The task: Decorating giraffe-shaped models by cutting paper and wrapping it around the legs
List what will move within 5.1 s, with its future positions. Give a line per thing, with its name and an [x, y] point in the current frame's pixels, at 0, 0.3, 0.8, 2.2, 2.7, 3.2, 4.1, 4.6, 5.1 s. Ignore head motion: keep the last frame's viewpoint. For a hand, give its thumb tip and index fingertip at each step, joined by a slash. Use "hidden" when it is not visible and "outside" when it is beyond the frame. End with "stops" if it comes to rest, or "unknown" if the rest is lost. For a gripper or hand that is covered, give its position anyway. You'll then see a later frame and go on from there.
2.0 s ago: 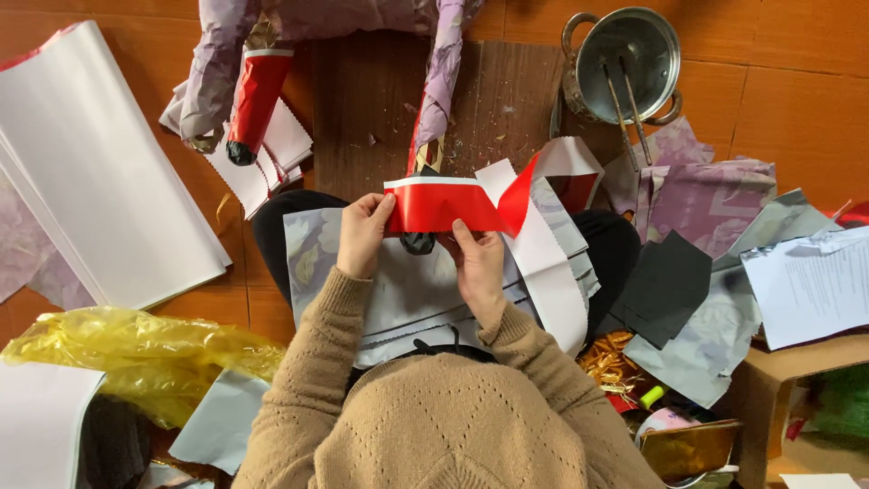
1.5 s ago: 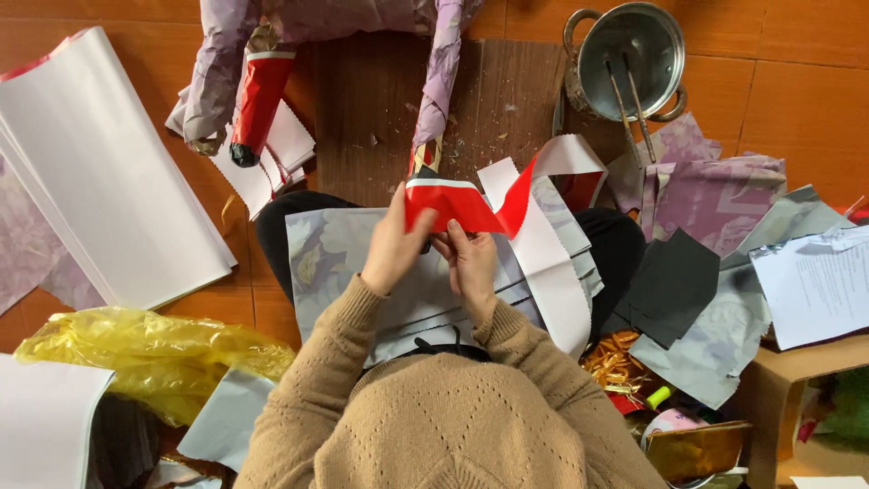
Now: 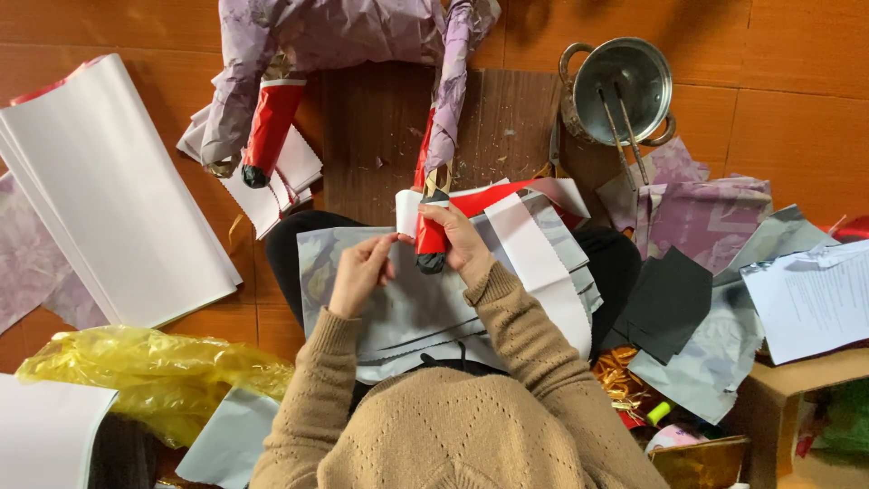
red paper strip with white backing: [464, 206] [466, 208] [456, 202] [522, 184] [511, 165] [417, 166] [462, 159] [437, 189] [431, 217]
left hand: [389, 238]/[402, 239] [407, 234]/[423, 248] [412, 214]/[396, 221] [468, 210]/[425, 172] [452, 204]/[427, 174] [397, 162]/[341, 121] [459, 178]/[425, 147] [466, 188]/[433, 141] [457, 92]/[485, 46]
right hand: [409, 205]/[413, 196] [414, 204]/[416, 195] [416, 202]/[423, 188] [455, 191]/[455, 206] [421, 181]/[428, 185] [418, 176]/[422, 172] [468, 176]/[463, 192] [419, 150]/[424, 149] [427, 158]/[464, 123]

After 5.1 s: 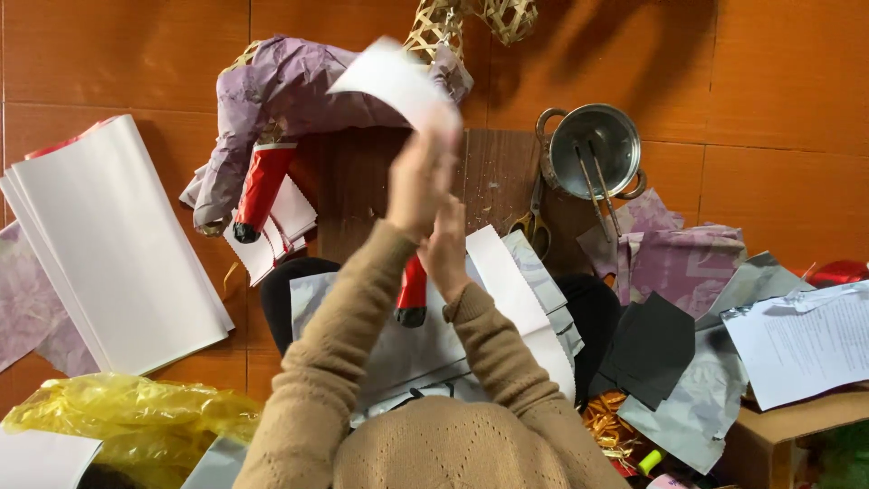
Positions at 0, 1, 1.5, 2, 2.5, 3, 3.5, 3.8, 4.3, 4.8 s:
giraffe model of bamboo and purple paper: [360, 98] [363, 88] [366, 82] [364, 84] [369, 82] [379, 87] [370, 87] [365, 88] stops
red paper strip with white backing: [411, 272] [416, 215] [450, 159] [429, 183] [417, 226] [424, 231] [417, 229] stops
thin glue applicator stick: [592, 192] [592, 192] [592, 192] [592, 192] [592, 192] [593, 174] [587, 163] [583, 156] [575, 142] [601, 183]
left hand: [433, 159]/[457, 122] [434, 206]/[394, 161] [475, 161]/[454, 107] [435, 184]/[411, 154] [409, 148]/[376, 104] [432, 160]/[421, 121] [404, 142]/[411, 123] [398, 139]/[406, 124] [395, 138]/[411, 122] [389, 130]/[410, 118]
right hand: [409, 215]/[443, 183] [421, 159]/[400, 170] [449, 179]/[444, 186] [458, 182]/[464, 177] [423, 134]/[419, 132] [596, 197]/[595, 194] [503, 222]/[495, 199] [473, 230]/[459, 212] [584, 194]/[582, 179] [426, 143]/[437, 152]

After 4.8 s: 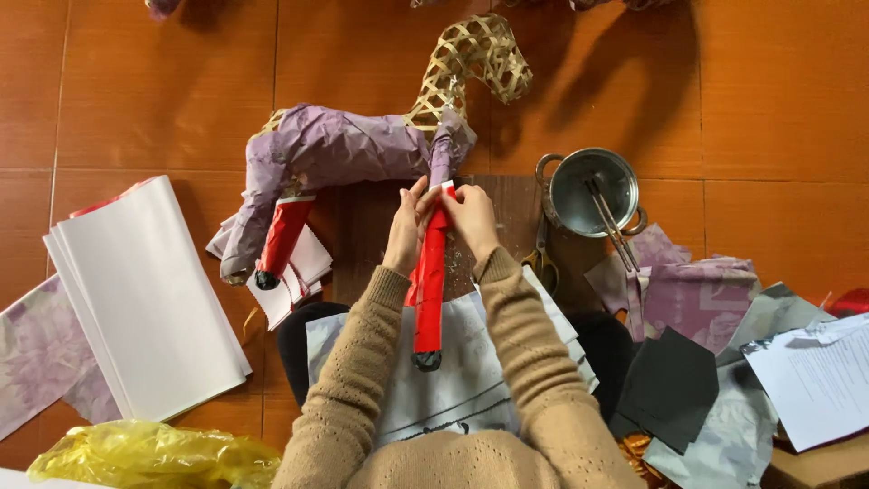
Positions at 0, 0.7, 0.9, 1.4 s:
left hand: [405, 186]/[423, 174] [456, 242]/[421, 206] [455, 245]/[423, 214] [453, 246]/[422, 216]
right hand: [439, 194]/[449, 201] [445, 197]/[426, 208] [451, 184]/[429, 192] [420, 151]/[443, 105]

